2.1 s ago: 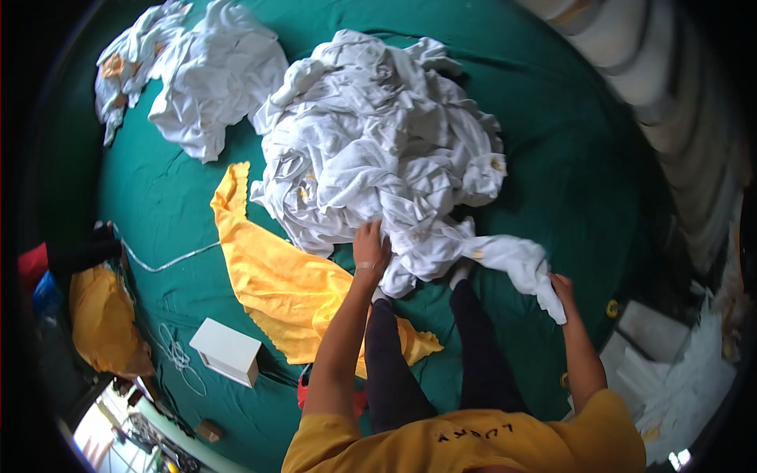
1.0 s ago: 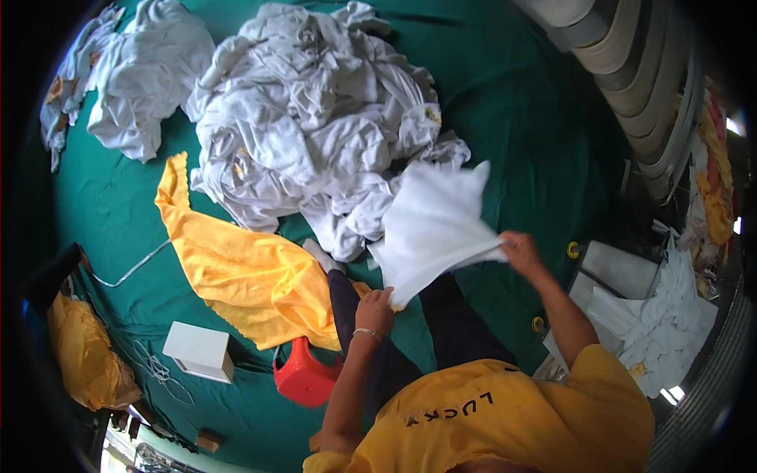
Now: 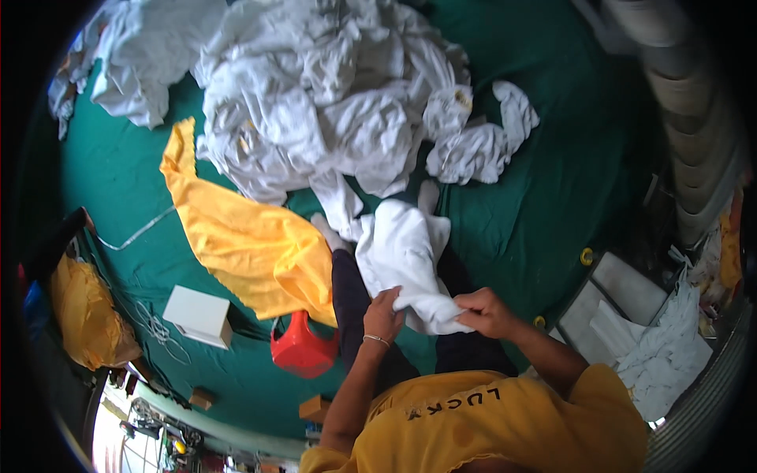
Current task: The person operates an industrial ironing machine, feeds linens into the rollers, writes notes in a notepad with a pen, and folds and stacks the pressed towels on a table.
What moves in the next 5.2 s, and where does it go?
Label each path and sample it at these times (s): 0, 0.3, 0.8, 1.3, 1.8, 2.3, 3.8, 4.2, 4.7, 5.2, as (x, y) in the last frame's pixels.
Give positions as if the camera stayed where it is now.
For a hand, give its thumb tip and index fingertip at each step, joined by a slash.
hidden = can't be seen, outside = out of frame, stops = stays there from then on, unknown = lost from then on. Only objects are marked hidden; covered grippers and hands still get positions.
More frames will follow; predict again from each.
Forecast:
large white towel with gold lettering: (405, 260) (495, 269) (584, 316) (613, 306) (470, 379) (690, 359) (607, 54) (608, 27) (627, 46) outside
left hand: (393, 308)/(396, 288) (420, 280)/(425, 252) (502, 253)/(523, 197) (177, 165)/(171, 131) outside outside unknown
right hand: (456, 324)/(455, 324) (579, 355)/(580, 352) unknown

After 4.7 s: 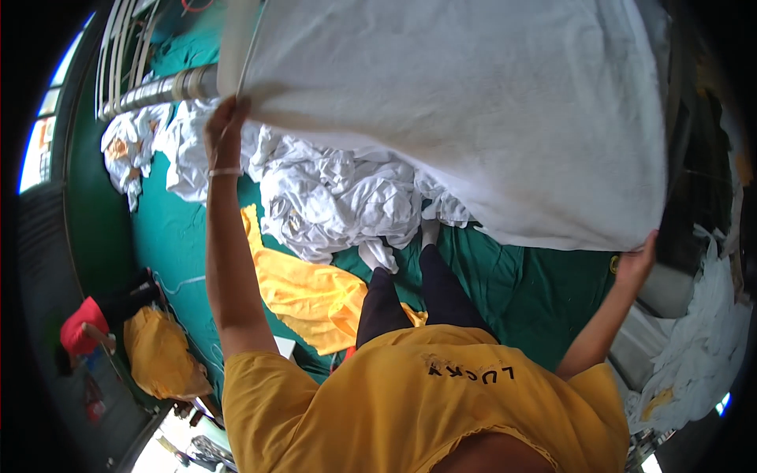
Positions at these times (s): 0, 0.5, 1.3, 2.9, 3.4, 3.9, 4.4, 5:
large white towel with gold lettering: (461, 101) (396, 91) (396, 91) hidden hidden hidden hidden hidden
small white towel: hidden (318, 209) (451, 276) hidden hidden hidden hidden hidden
large white towel with gold lettering: hidden hidden hidden (411, 246) (412, 261) (322, 261) (280, 303) (370, 286)
left hand: (250, 103)/(250, 94) (340, 221)/(327, 223) (375, 252)/(367, 244) (417, 292)/(418, 286) (418, 324)/(415, 312) (315, 298)/(323, 283) (213, 286)/(205, 281) (253, 290)/(246, 282)
right hand: (648, 232)/(642, 221) (481, 289)/(478, 290) (474, 249)/(478, 247) (451, 260)/(453, 259) (456, 241)/(451, 250) (352, 285)/(351, 244) (347, 305)/(344, 288) (533, 252)/(544, 231)

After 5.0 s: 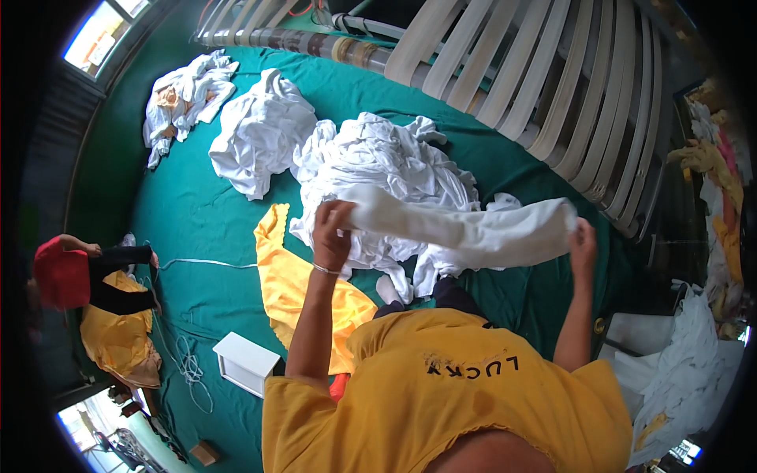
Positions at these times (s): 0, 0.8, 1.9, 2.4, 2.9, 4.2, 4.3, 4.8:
large white towel with gold lettering: (467, 234) (470, 225) (573, 209) (554, 205) (541, 203) (523, 110) outside outside
left hand: (347, 226)/(354, 209) (416, 235)/(429, 223) (375, 162)/(394, 132) unknown
right hand: (569, 229)/(573, 219) (527, 206)/(513, 206) (677, 192)/(679, 172) unknown

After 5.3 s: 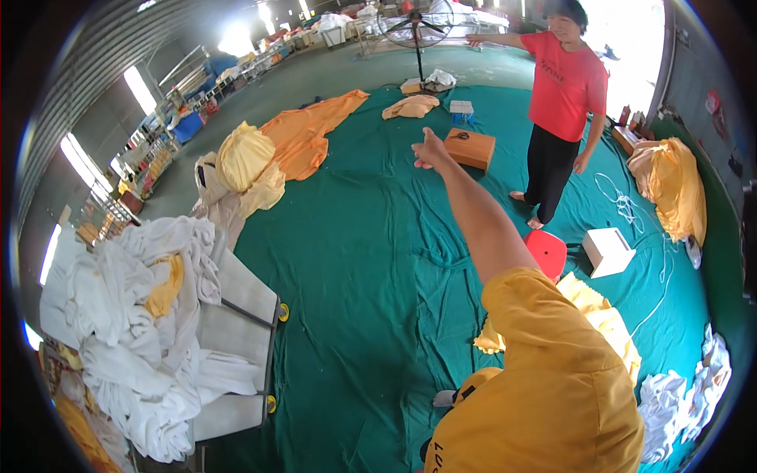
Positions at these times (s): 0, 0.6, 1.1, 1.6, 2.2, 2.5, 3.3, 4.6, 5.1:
right hand: (415, 148)/(425, 132) (374, 176)/(380, 176) (354, 393)/(358, 391) (285, 458)/(290, 459) (255, 465)/(253, 463) outside outside unknown

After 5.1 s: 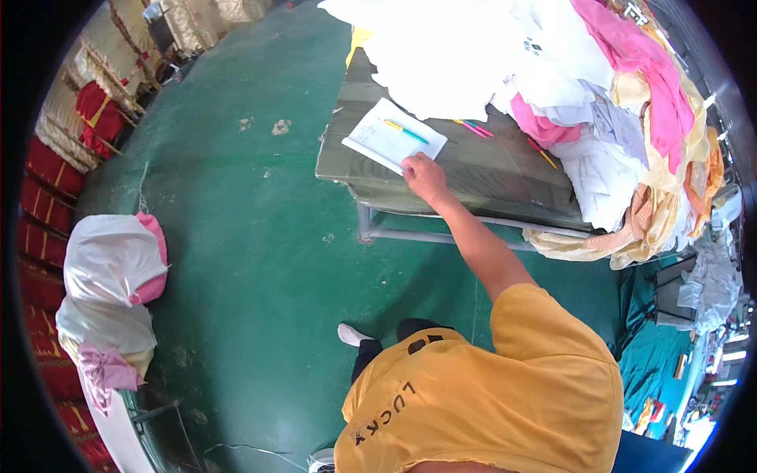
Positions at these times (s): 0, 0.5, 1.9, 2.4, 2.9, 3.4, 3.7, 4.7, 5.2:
white notepad: (394, 136) (374, 138) (387, 153) (389, 159) stops
yellow and green pen: (406, 131) (406, 131) (408, 152) (397, 144) (389, 141) (390, 142) stops
left hand: (357, 414)/(358, 415) (269, 230)/(266, 220) (355, 163)/(369, 145) stops
right hand: (405, 172)/(405, 165) (395, 156)/(393, 151) (397, 146)/(400, 148) stops

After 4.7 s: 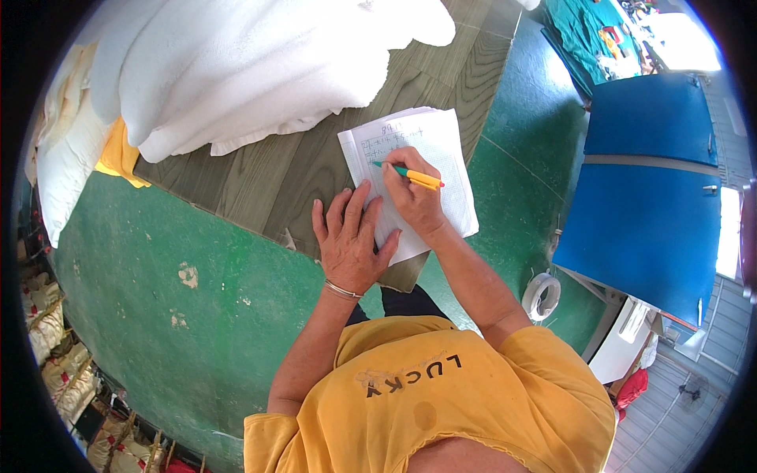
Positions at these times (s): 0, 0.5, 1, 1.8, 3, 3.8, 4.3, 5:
yellow and green pen: (410, 174) (414, 174) (415, 173) (416, 173) (428, 164) (432, 173) (417, 175) (432, 174)
right hand: (390, 170)/(394, 166) (393, 166)/(398, 164) (393, 167)/(397, 165) (394, 166)/(398, 165) (403, 160)/(404, 158) (411, 163)/(413, 160) (398, 168)/(402, 164) (410, 167)/(411, 162)

